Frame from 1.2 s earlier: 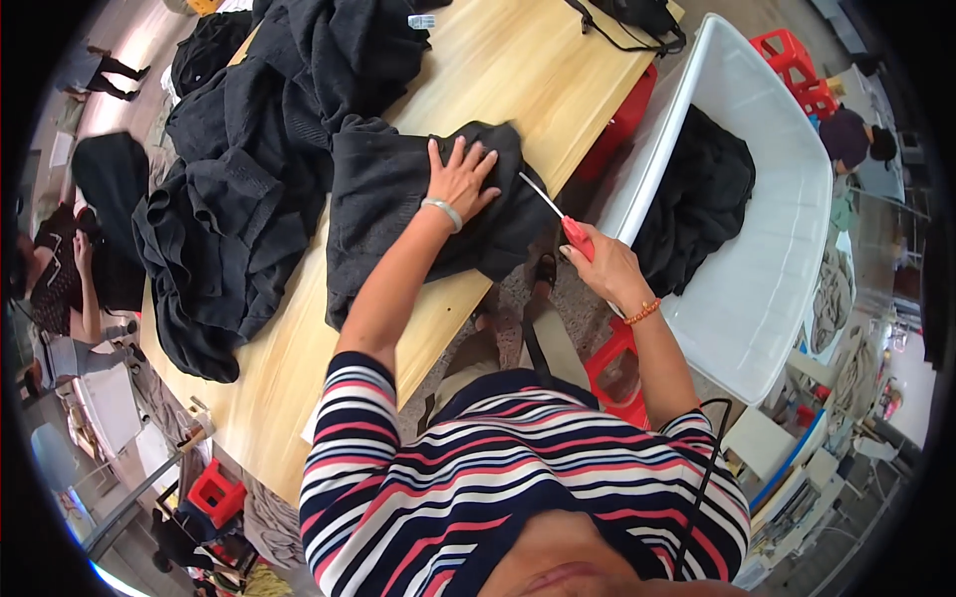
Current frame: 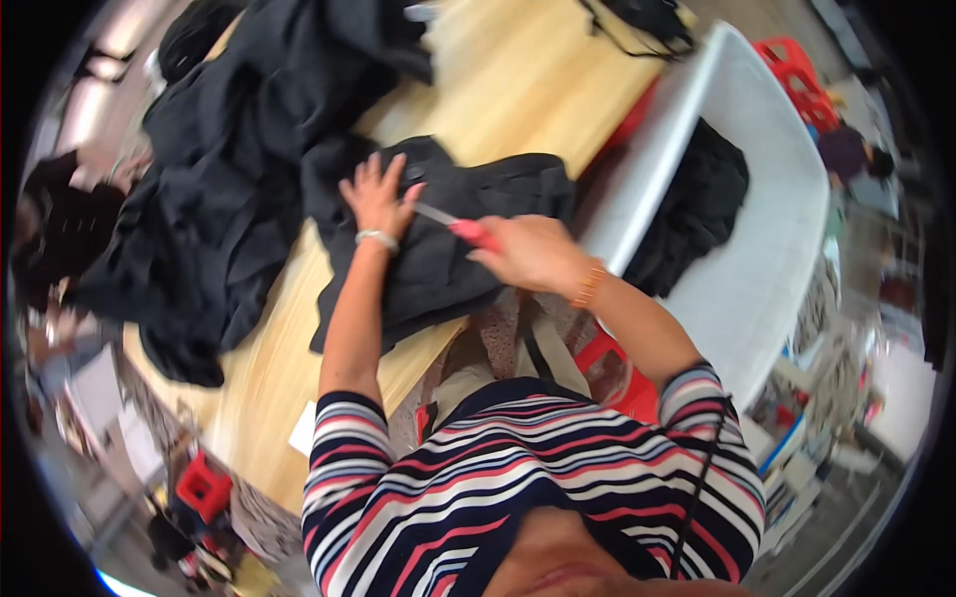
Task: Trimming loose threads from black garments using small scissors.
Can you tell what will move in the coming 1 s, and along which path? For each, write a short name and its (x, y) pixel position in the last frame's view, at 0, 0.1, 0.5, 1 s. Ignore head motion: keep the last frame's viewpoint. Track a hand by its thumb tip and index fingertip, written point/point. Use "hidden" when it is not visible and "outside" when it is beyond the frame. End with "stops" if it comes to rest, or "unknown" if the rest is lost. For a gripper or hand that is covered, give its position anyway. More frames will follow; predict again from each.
red-handled scissors: (460, 227) (421, 228) (495, 255) (576, 280)
left hand: (415, 187)/(397, 156) (405, 186)/(384, 157) (424, 184)/(396, 155) (507, 236)/(501, 180)
right hand: (479, 257)/(488, 236) (454, 258)/(469, 240) (511, 286)/(517, 262) (583, 308)/(588, 285)

